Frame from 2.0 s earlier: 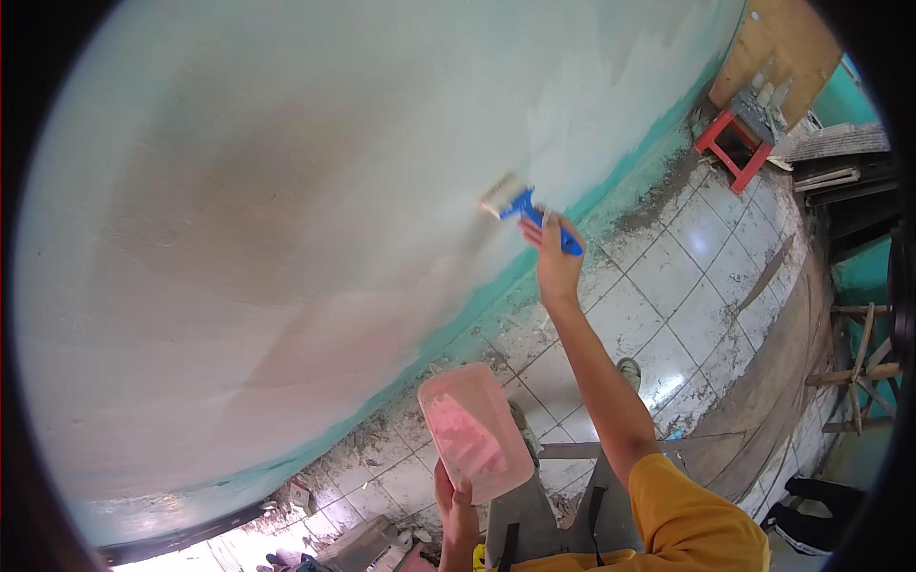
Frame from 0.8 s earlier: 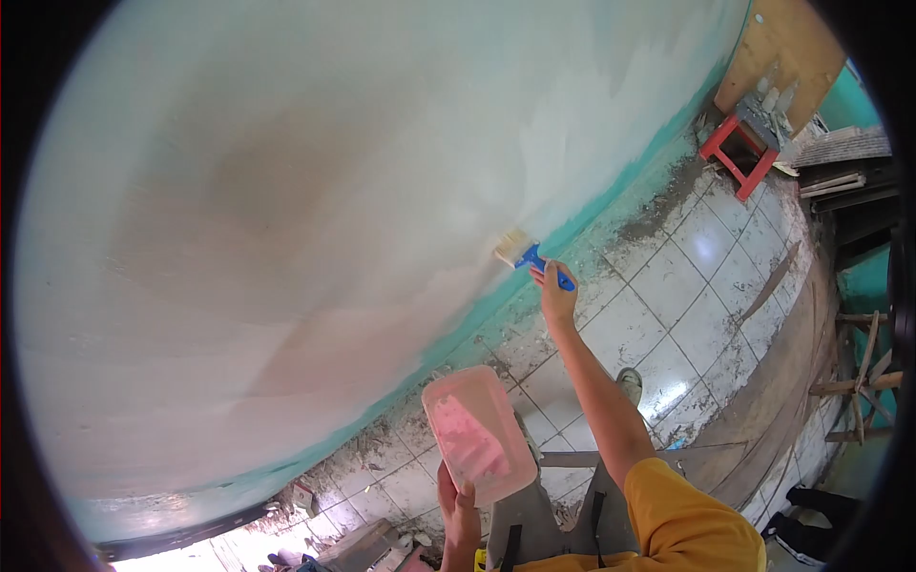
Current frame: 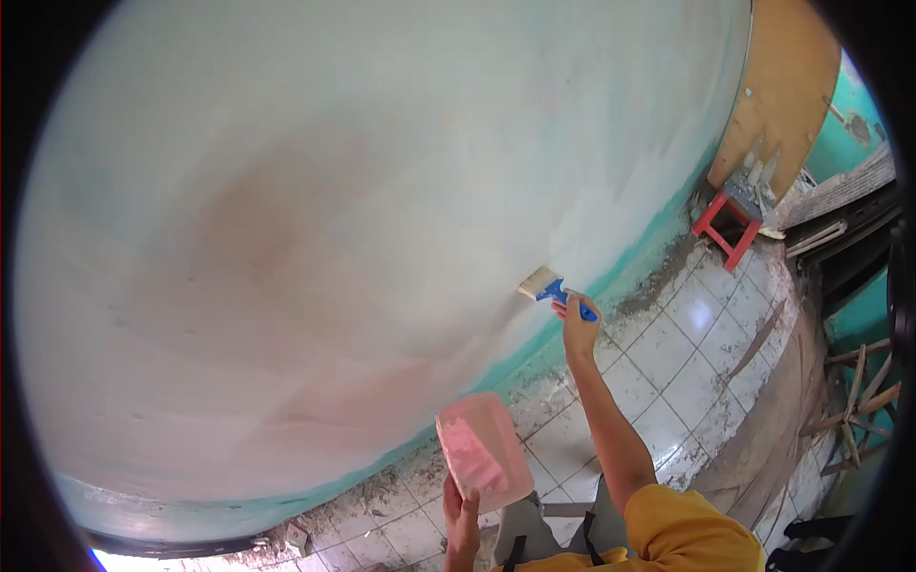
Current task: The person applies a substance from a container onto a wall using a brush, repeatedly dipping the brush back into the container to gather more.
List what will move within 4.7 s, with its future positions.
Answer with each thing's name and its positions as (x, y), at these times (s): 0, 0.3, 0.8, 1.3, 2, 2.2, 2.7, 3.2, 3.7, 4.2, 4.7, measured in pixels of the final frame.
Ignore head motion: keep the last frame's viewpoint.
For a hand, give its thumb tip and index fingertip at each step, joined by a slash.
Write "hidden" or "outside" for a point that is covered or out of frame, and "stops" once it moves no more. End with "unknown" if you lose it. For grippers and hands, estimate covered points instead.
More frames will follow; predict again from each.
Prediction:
blue-handled paintbrush: (554, 290) (542, 124) (547, 243) (518, 208) (452, 135) (496, 286) (362, 156) (298, 183) (441, 343) (316, 316) (437, 415)
pink plastic container: (484, 452) (455, 450) (438, 451) (422, 464) (412, 473) (407, 477) (391, 476) (391, 477) (385, 483) (365, 483) (367, 474)
left hand: (472, 493)/(464, 465) (439, 493)/(433, 465) (419, 492)/(418, 464) (404, 506)/(401, 470) (395, 512)/(392, 478) (392, 515)/(390, 481) (378, 513)/(380, 483) (376, 513)/(377, 480) (372, 518)/(371, 487) (354, 522)/(357, 490) (357, 511)/(354, 476)
right hand: (573, 294)/(564, 292) (605, 121)/(574, 119) (574, 242)/(562, 244) (568, 224)/(549, 214) (518, 155)/(493, 141) (528, 286)/(514, 281) (423, 172)/(407, 156) (327, 177)/(331, 178) (457, 344)/(449, 338) (353, 344)/(342, 320) (467, 424)/(462, 418)

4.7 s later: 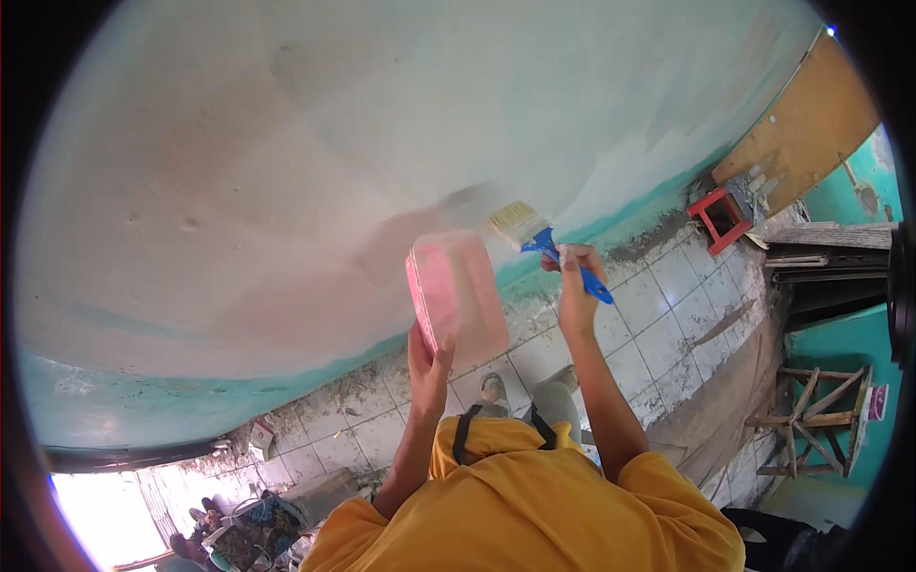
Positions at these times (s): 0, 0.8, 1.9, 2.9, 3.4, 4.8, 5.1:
blue-handled paintbrush: (542, 243) (648, 283) (699, 212) (626, 174) (598, 218) (607, 199) (643, 145)
pink plastic container: (457, 300) (609, 280) (633, 231) (570, 287) (560, 300) stops
left hand: (448, 335)/(430, 310) (616, 311)/(577, 286) (640, 254)/(611, 239) (574, 309)/(551, 299) (564, 324)/(545, 314) stops
right hand: (569, 251)/(561, 249) (658, 272)/(654, 281) (716, 207)/(705, 213) (643, 183)/(633, 177) (611, 223)/(603, 219) (623, 207)/(612, 203) (664, 164)/(653, 152)

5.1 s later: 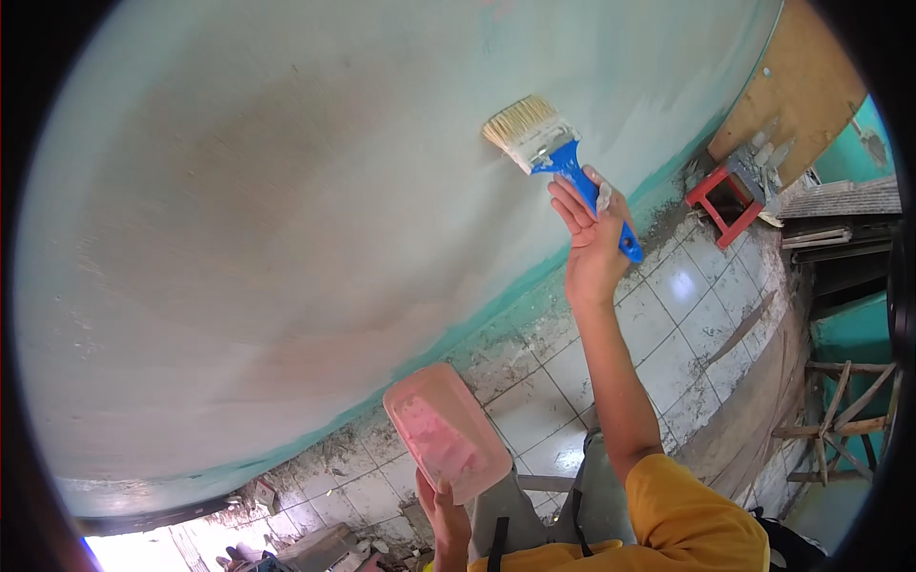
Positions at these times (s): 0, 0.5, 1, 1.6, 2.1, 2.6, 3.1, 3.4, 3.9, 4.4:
blue-handled paintbrush: (560, 163) (541, 263) (528, 278) (519, 271) (511, 265) (591, 431) (530, 508) (531, 513) (581, 509) (712, 361)
pink plastic container: (447, 432) (462, 425) (453, 432) (442, 439) (414, 453) (448, 440) (463, 486) (462, 488) (474, 480) (578, 394)
left hand: (441, 480)/(432, 449) (458, 469)/(443, 443) unknown
right hand: (607, 195)/(585, 170) (559, 273)/(548, 268) (546, 287)/(536, 279) (541, 287)/(532, 275) (546, 286)/(531, 270) (649, 438)/(631, 428) (549, 497)/(564, 500) (554, 497)/(567, 502) (629, 496)/(615, 496) (759, 326)/(735, 340)

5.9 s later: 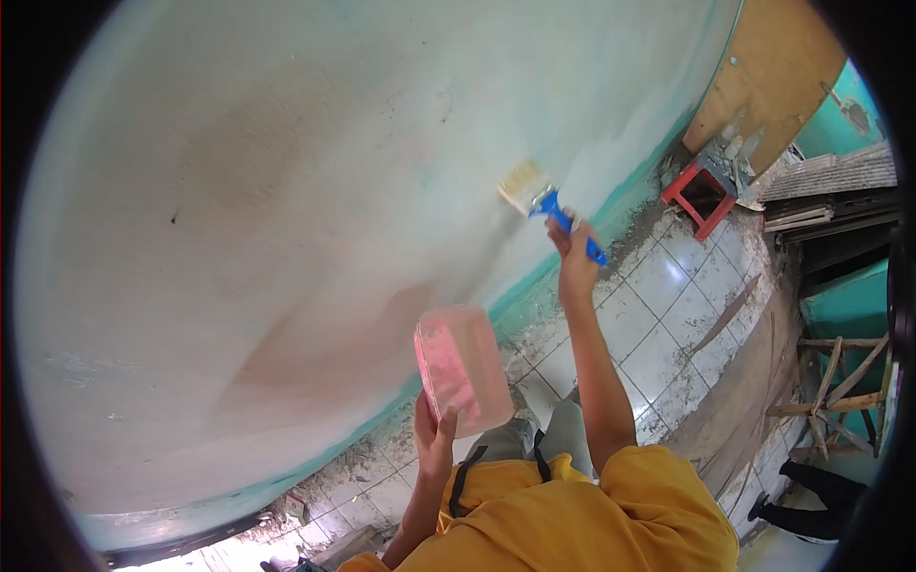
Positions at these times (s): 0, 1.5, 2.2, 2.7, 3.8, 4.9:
blue-handled paintbrush: (547, 204) (529, 262) (526, 274) (535, 240) (546, 227) (517, 208)
pink plastic container: (464, 372) (472, 414) (473, 425) (486, 427) hidden (471, 426)
left hand: (451, 408)/(436, 381) (464, 449)/(453, 427) (467, 460)/(458, 436) (479, 460)/(469, 439) unknown
right hand: (580, 220)/(563, 212) (551, 275)/(541, 265) (547, 284)/(536, 277) (564, 259)/(551, 246) (573, 232)/(558, 225) (562, 237)/(545, 214)

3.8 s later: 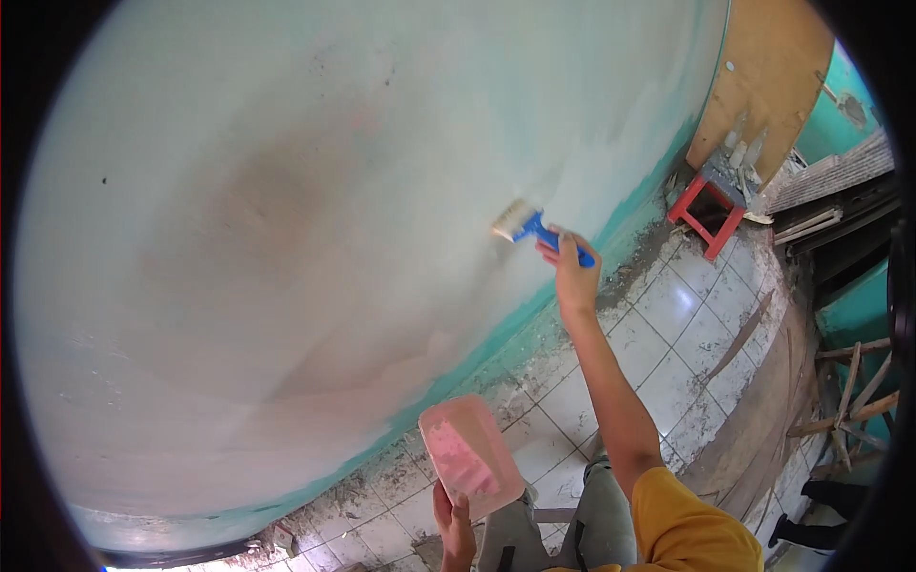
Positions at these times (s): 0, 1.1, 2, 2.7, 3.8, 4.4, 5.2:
blue-handled paintbrush: (534, 229) (490, 194) (480, 279) (446, 285) (356, 306) (400, 348) (341, 356)
pink plastic container: hidden (448, 466) (394, 478) (372, 485) (360, 496) (340, 499) (330, 515)
right hand: (566, 232)/(549, 227) (545, 224)/(525, 202) (516, 297)/(501, 286) (488, 308)/(472, 292) (391, 325)/(382, 306) (422, 361)/(419, 347) (363, 370)/(362, 352)

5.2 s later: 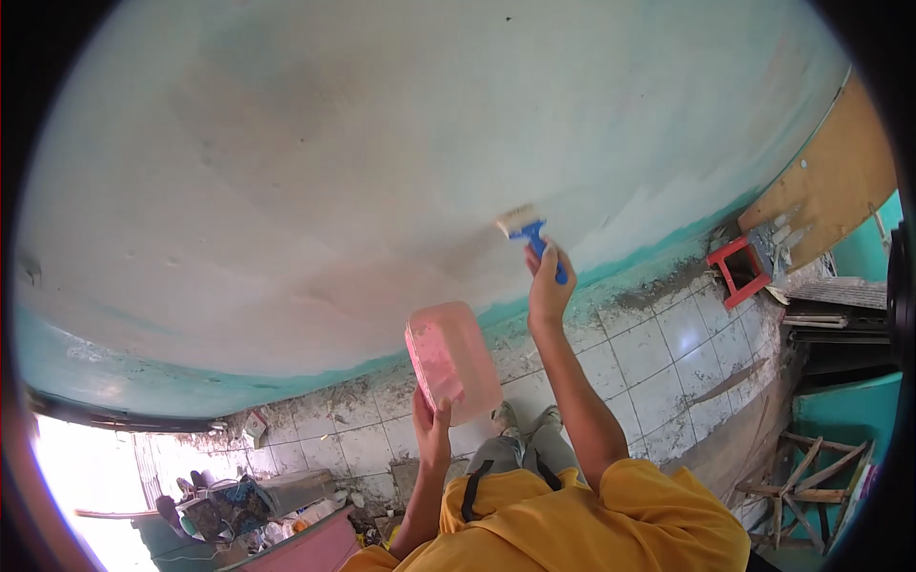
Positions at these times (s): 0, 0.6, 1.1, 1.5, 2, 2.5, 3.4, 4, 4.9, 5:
blue-handled paintbrush: (531, 232) (508, 279) (488, 236) (465, 243) (465, 288) (408, 200) (398, 248) (455, 367) (609, 362) (622, 352)
pink plastic container: (452, 365) (410, 352) (378, 347) (372, 352) (370, 356) (363, 357) (367, 347) (416, 350) (553, 360) (561, 351)
left hand: (443, 399)/(432, 376) (395, 383)/(389, 359) (357, 374)/(359, 351) (349, 380)/(358, 356) (347, 384)/(355, 361) (341, 384)/(349, 361) (347, 376)/(351, 352) (406, 378)/(396, 350) (547, 389)/(523, 366) (553, 379)/(532, 356)
right hand: (554, 245)/(543, 236) (527, 291)/(519, 284) (517, 268)/(508, 253) (488, 258)/(483, 249) (486, 303)/(481, 293) (444, 245)/(439, 218) (438, 281)/(428, 265) (478, 352)/(478, 367) (637, 346)/(629, 360) (652, 339)/(639, 352)

